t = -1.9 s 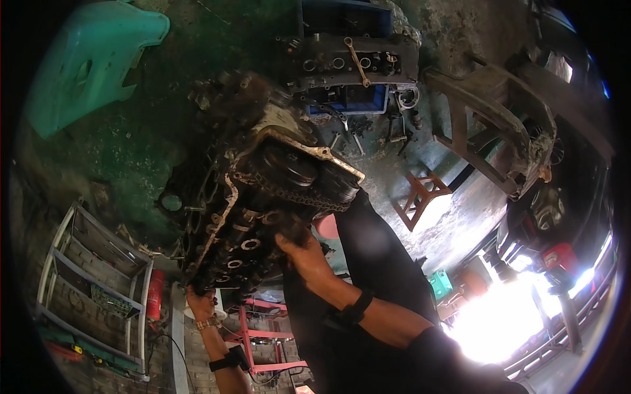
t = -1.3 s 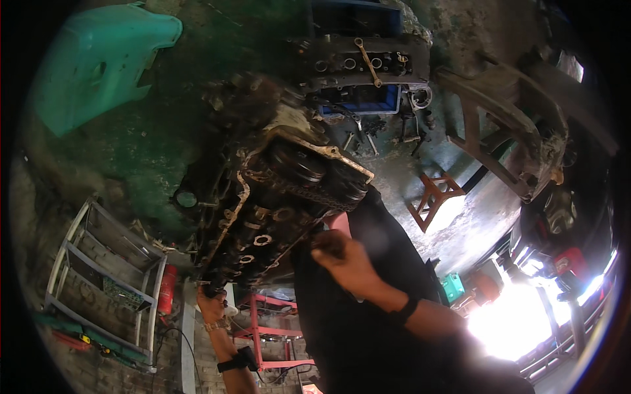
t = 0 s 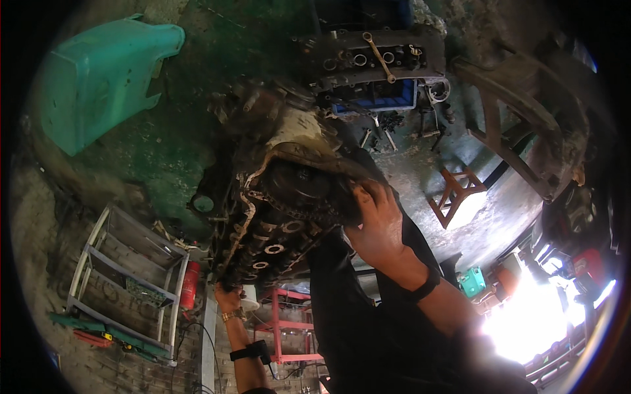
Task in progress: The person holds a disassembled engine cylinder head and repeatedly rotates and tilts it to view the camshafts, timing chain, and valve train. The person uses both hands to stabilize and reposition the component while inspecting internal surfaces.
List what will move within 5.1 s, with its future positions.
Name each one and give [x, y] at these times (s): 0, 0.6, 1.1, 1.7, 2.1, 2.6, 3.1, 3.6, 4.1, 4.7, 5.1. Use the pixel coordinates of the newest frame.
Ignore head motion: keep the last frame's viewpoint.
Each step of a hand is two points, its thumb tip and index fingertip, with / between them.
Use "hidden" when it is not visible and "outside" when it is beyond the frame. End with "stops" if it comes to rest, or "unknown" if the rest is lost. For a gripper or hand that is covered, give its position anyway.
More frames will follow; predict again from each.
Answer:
intake camshaft with large sprocket: [256, 225] [266, 228] [263, 235] [264, 237] [266, 238] [271, 243] [270, 244] [268, 242] [270, 238] [275, 237] [273, 227]
left hand: [240, 287]/[228, 276] [243, 287]/[229, 278] [245, 286]/[232, 276] [245, 289]/[234, 279] [246, 299]/[235, 291] [248, 299]/[236, 288] [247, 289]/[235, 278] [247, 295]/[235, 283] [247, 304]/[236, 293] [248, 295]/[237, 290] [247, 281]/[238, 272]
right hand: [353, 219]/[351, 181] [333, 228]/[340, 183] [303, 209]/[294, 166] [312, 211]/[299, 171] [317, 211]/[299, 166] [317, 214]/[305, 170] [311, 218]/[305, 176] [315, 217]/[301, 171] [319, 208]/[312, 165] [320, 185]/[317, 156] [320, 182]/[316, 155]

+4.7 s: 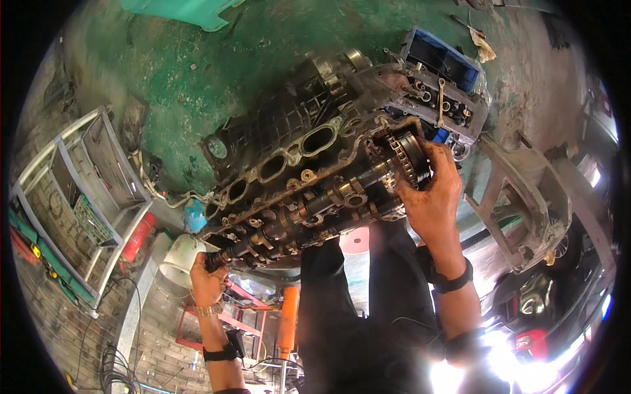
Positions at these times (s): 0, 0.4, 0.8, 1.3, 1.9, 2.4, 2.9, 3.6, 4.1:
left hand: [226, 268]/[217, 257] [229, 251]/[223, 238] [228, 251]/[221, 240] [226, 253]/[220, 241] [251, 269]/[238, 263] [262, 261]/[243, 247] [259, 261]/[247, 247] [259, 272]/[247, 255] [257, 268]/[245, 253]
right hand: [405, 171]/[420, 145] [409, 168]/[422, 143] [409, 171]/[423, 140] [411, 179]/[435, 144] [421, 209]/[442, 185] [416, 206]/[442, 179] [416, 200]/[440, 172] [421, 202]/[437, 175] [420, 201]/[437, 176]

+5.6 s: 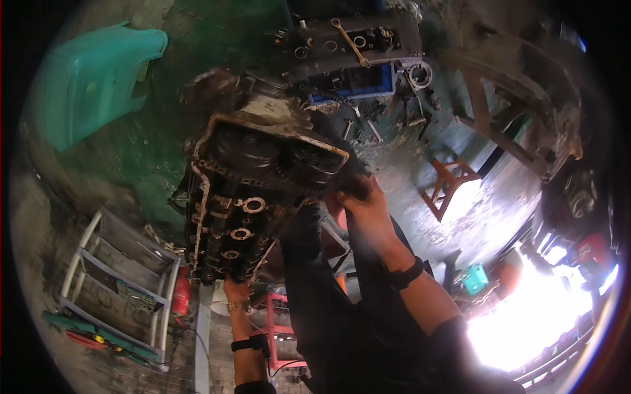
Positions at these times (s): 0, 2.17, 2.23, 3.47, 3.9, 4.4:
intake camshaft with large sprocket: [219, 209] hidden hidden hidden hidden [229, 234]
left hand: [240, 271]/[238, 265] [243, 309]/[239, 303] [243, 309]/[240, 302] [256, 282]/[249, 272] [264, 291]/[258, 281] [267, 295]/[261, 284]
right hand: [339, 197]/[341, 180] [335, 154]/[330, 167] [336, 156]/[330, 168] [288, 224]/[294, 111] [265, 187]/[295, 114] [299, 184]/[318, 104]

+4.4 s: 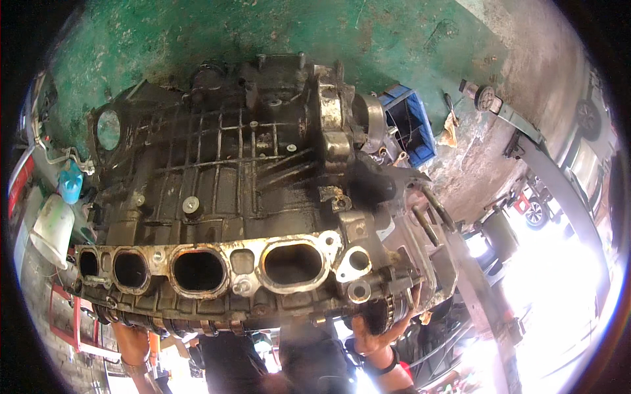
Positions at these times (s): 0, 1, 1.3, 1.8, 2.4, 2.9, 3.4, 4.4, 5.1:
intake camshaft with large sprocket: [237, 323] [230, 296] [223, 290] [218, 279] [213, 266] [214, 268] [217, 277] [222, 276] [222, 276]
exhaust camshaft with sprocket: hidden [231, 291] [232, 286] [233, 268] [223, 243] [209, 226] [219, 232] [206, 203] [196, 190]
left hand: [143, 324]/[138, 307] [138, 313]/[136, 291] [142, 305]/[136, 284] [141, 294]/[131, 272] [128, 282]/[120, 267] [123, 274]/[114, 260] [129, 279]/[118, 263] [125, 272]/[116, 254] [117, 258]/[107, 238]
right hand: [359, 320]/[408, 277] [353, 291]/[411, 252] [354, 285]/[410, 248] [357, 270]/[410, 243] [350, 265]/[402, 236] [348, 268]/[407, 237] [362, 272]/[416, 244] [280, 311]/[304, 300] [248, 292]/[258, 282]

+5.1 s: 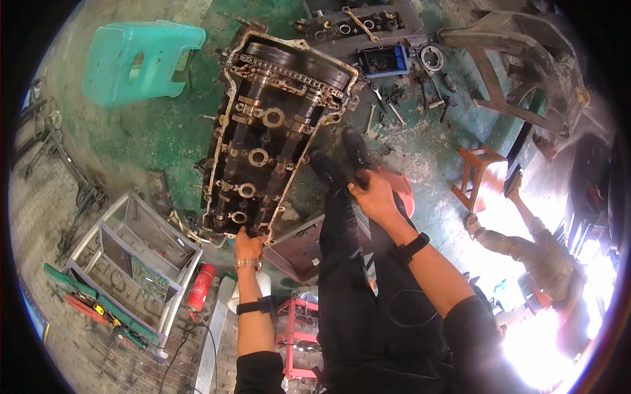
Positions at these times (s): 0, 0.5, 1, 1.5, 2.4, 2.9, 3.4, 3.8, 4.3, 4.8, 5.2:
exhaust camshaft with sprocket: [285, 158] [289, 158] [291, 156] [298, 157] [304, 156] [303, 156] [304, 155] [291, 160] stops
left hand: [262, 234]/[251, 226] [265, 244]/[256, 236] [267, 235]/[256, 225] [268, 232]/[258, 229] [269, 237]/[255, 227] [270, 234]/[256, 225] [270, 232]/[254, 223] [250, 231]/[237, 232] [236, 224]/[215, 217] [232, 225]/[215, 216] [229, 233]/[215, 225]
right hand: [352, 183]/[360, 173] [360, 143]/[369, 132] [337, 95]/[338, 54] [337, 83]/[331, 57] [340, 81]/[338, 55] [342, 86]/[336, 53] [342, 87]/[337, 54] [347, 84]/[343, 55] [342, 85]/[341, 57] [347, 83]/[342, 63] [342, 88]/[340, 61]

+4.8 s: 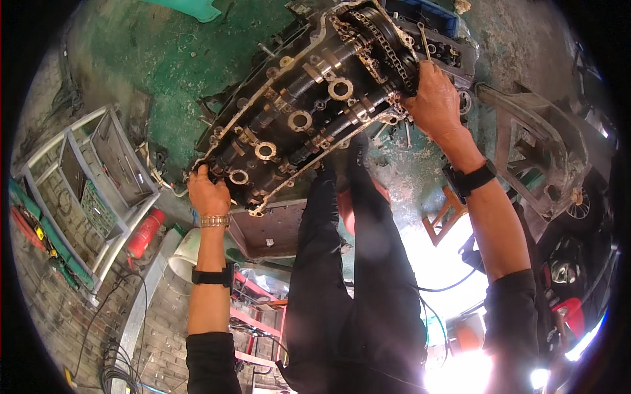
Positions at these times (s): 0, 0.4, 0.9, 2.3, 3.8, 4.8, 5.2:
left hand: [217, 180]/[202, 164] [213, 188]/[200, 174] [215, 186]/[202, 172] [219, 184]/[207, 167] [224, 189]/[214, 173] stops
right hand: [412, 93]/[420, 74] [405, 95]/[420, 72] [403, 96]/[419, 70] [383, 39]/[386, 21] [389, 47]/[397, 31] [385, 45]/[393, 30] [382, 41]/[394, 31]

